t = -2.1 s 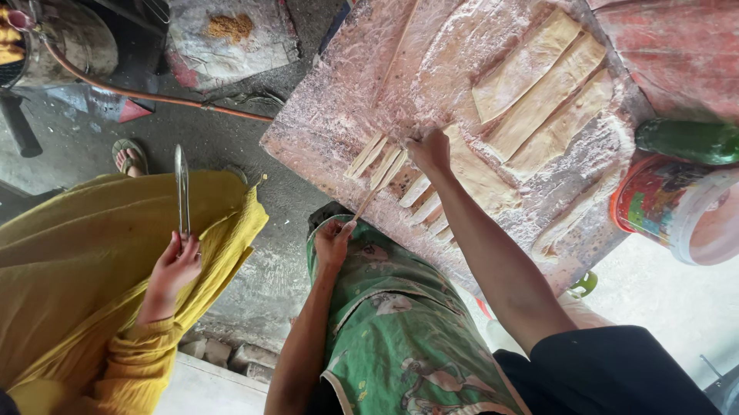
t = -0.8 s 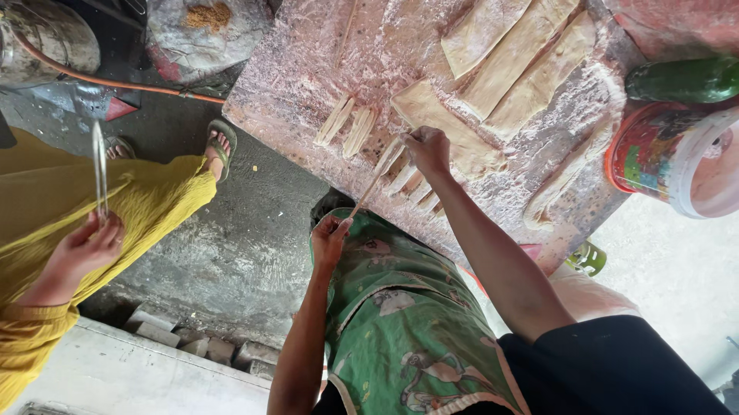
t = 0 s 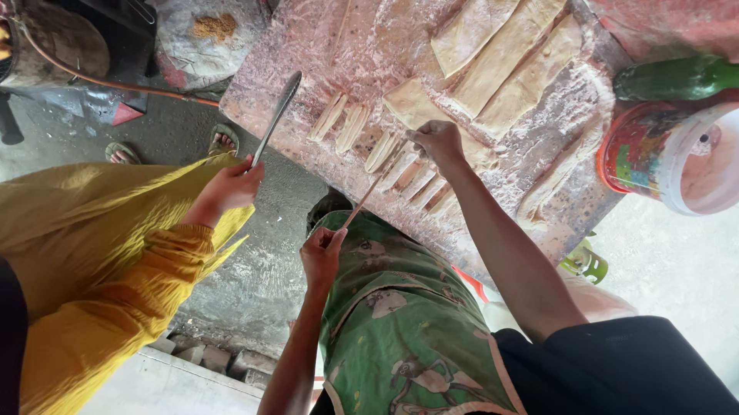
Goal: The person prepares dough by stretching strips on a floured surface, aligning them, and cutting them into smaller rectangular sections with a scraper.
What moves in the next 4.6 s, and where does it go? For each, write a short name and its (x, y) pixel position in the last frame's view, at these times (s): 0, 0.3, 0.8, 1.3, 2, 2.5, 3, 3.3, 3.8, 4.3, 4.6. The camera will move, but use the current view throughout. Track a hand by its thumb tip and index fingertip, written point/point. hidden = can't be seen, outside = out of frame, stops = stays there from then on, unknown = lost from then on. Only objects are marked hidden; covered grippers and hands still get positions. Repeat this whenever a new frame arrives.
thin wooden stick: (373, 188) (379, 188) (380, 183) (402, 189) (411, 204) (409, 200) (420, 220) (419, 223) (414, 226) (443, 231) (440, 226)
left hand: (341, 228)/(335, 241) (345, 226)/(339, 238) (344, 224)/(336, 236) (367, 246)/(358, 261) (375, 234)/(368, 244) (377, 232)/(367, 242) (379, 251)/(376, 256) (376, 251)/(375, 255) (377, 252)/(373, 253) (396, 258)/(394, 259) (392, 253)/(390, 254)
right hand: (406, 132)/(415, 139) (415, 141)/(421, 148) (406, 141)/(419, 149) (424, 144)/(431, 151) (445, 159)/(450, 167) (440, 157)/(448, 162) (444, 167)/(449, 177) (445, 173)/(448, 180) (435, 176)/(444, 181) (467, 184)/(469, 192) (464, 183)/(466, 191)

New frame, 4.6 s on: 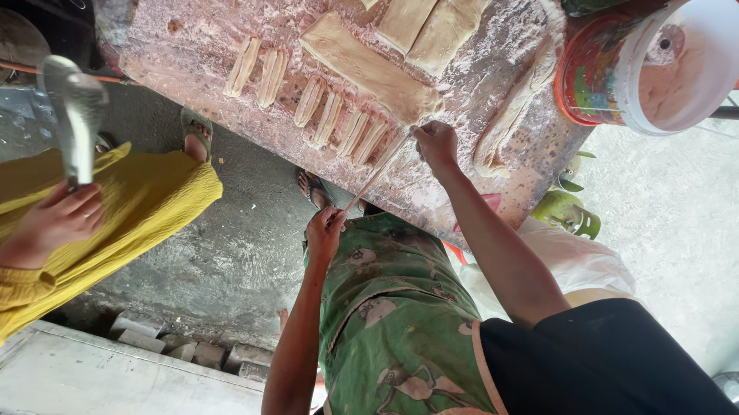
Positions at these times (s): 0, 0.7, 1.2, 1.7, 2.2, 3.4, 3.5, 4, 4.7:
thin wooden stick: (378, 172) (381, 178) (454, 157) (483, 89) stops
small grooved dough strip: (390, 153) (390, 153) (390, 153) (398, 160) (361, 137) outside outside hidden hidden
small grooved dough strip: (241, 66) (241, 66) (241, 66) (241, 66) (241, 66) hidden hidden (214, 18) outside
left hand: (344, 214)/(343, 215) (349, 215)/(348, 221) (425, 203)/(422, 200) (387, 171)/(383, 157) (337, 150)/(334, 142) outside outside (190, 32)/(169, 17) outside
right hand: (412, 129)/(416, 138) (409, 132)/(417, 139) (448, 164)/(440, 171) (416, 155)/(410, 144) (389, 131)/(385, 123) outside outside outside outside

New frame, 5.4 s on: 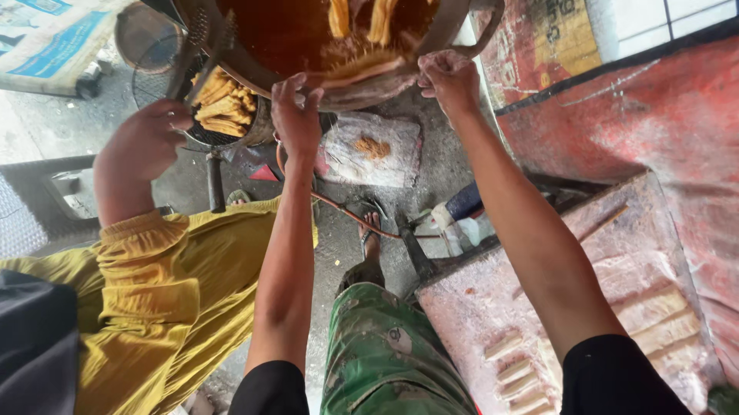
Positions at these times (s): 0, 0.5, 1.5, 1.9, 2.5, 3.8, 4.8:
small grooved dough strip: (503, 345) (503, 345) (407, 167) (362, 62) hidden hidden hidden
small grooved dough strip: (514, 371) (514, 371) (514, 371) (514, 371) (514, 371) (364, 127) hidden
left hand: (316, 89)/(302, 76) (458, 297)/(458, 287) (345, 170)/(343, 163) (310, 104)/(304, 99) (422, 225)/(422, 220) (302, 131)/(301, 124) (402, 218)/(403, 212)
right hand: (420, 62)/(422, 64) (500, 290)/(498, 277) (483, 174)/(480, 172) (406, 46)/(411, 40) (481, 220)/(482, 212) (431, 130)/(429, 126) (462, 191)/(462, 189)

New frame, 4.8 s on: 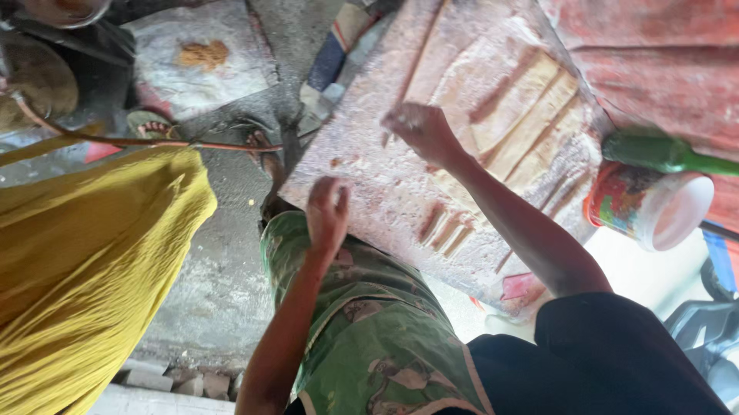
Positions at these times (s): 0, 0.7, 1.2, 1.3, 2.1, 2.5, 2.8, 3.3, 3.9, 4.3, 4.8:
small grooved dough strip: (435, 226) (434, 221) (186, 107) (130, 73) hidden hidden hidden hidden hidden hidden hidden
small grooved dough strip: (447, 234) (447, 234) (447, 234) (447, 234) (447, 234) (418, 239) (417, 227) (266, 140) outside outside hidden
left hand: (346, 185)/(343, 179) (410, 226)/(407, 218) (136, 147)/(134, 134) (101, 122)/(96, 109) (280, 150)/(279, 139) (403, 257)/(403, 240) (403, 238)/(403, 231) (239, 161)/(240, 153) (0, 26)/outside outside (155, 125)/(138, 106)
right hand: (389, 126)/(389, 123) (445, 219)/(440, 207) (287, 69)/(282, 64) (245, 39)/(240, 32) (358, 123)/(356, 117) (431, 235)/(421, 224) (428, 230)/(424, 218) (340, 121)/(336, 115) outside (247, 68)/(251, 62) (419, 171)/(421, 163)

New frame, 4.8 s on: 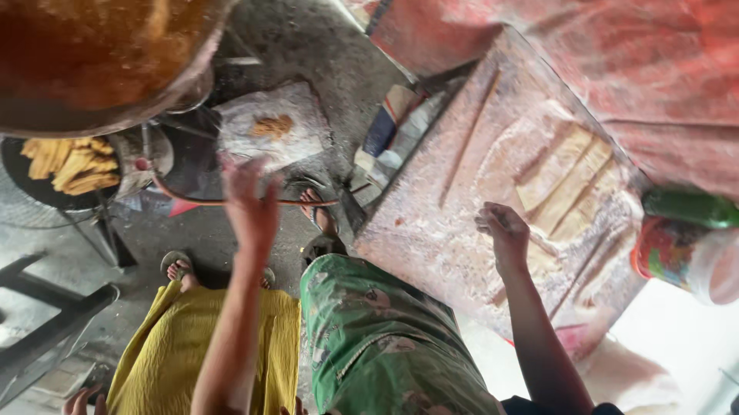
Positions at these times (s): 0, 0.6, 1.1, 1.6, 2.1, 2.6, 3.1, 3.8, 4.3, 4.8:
small grooved dough strip: (499, 296) (499, 296) (488, 304) (472, 287) (288, 193) (187, 144) hidden hidden hidden hidden
wide flat dough slab: (535, 254) (535, 254) (535, 254) (535, 254) (535, 254) (535, 254) (535, 254) (535, 254) (481, 260) (468, 249)
left hand: (275, 179)/(266, 164) (449, 267)/(460, 254) (469, 312)/(470, 295) (448, 285)/(448, 275) (225, 210)/(222, 199) (169, 162)/(148, 155) (381, 276)/(380, 263) (422, 258)/(416, 245) (452, 221)/(447, 203) (459, 241)/(450, 228)
right hand: (487, 213)/(487, 205) (496, 284)/(495, 271) (497, 299)/(491, 290) (484, 287)/(480, 276) (363, 166)/(358, 160) (260, 104)/(266, 104) (406, 270)/(408, 263) (494, 307)/(491, 300) (488, 272)/(489, 277) (484, 263)/(478, 266)

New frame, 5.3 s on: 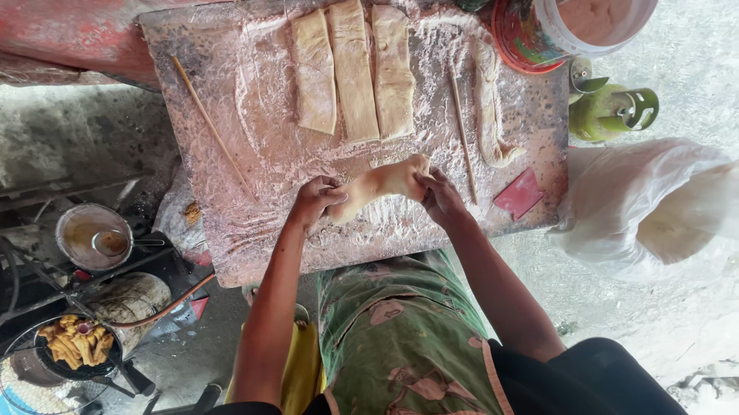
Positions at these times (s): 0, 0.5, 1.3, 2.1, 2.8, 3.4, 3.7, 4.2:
wide flat dough slab: (380, 183) (377, 196) (373, 197) (368, 212) stops
left hand: (343, 201)/(337, 189) (312, 200)/(305, 192) (327, 197)/(321, 191) (254, 173)/(268, 166) (312, 243)/(304, 243) (272, 256)/(264, 254) (269, 271)/(263, 267) (277, 270)/(272, 261)
right hand: (421, 178)/(419, 170) (441, 188)/(444, 188) (403, 208)/(412, 185) (263, 189)/(253, 165) (320, 230)/(313, 215) (266, 237)/(262, 232) (290, 266)/(277, 230) (307, 260)/(319, 215)

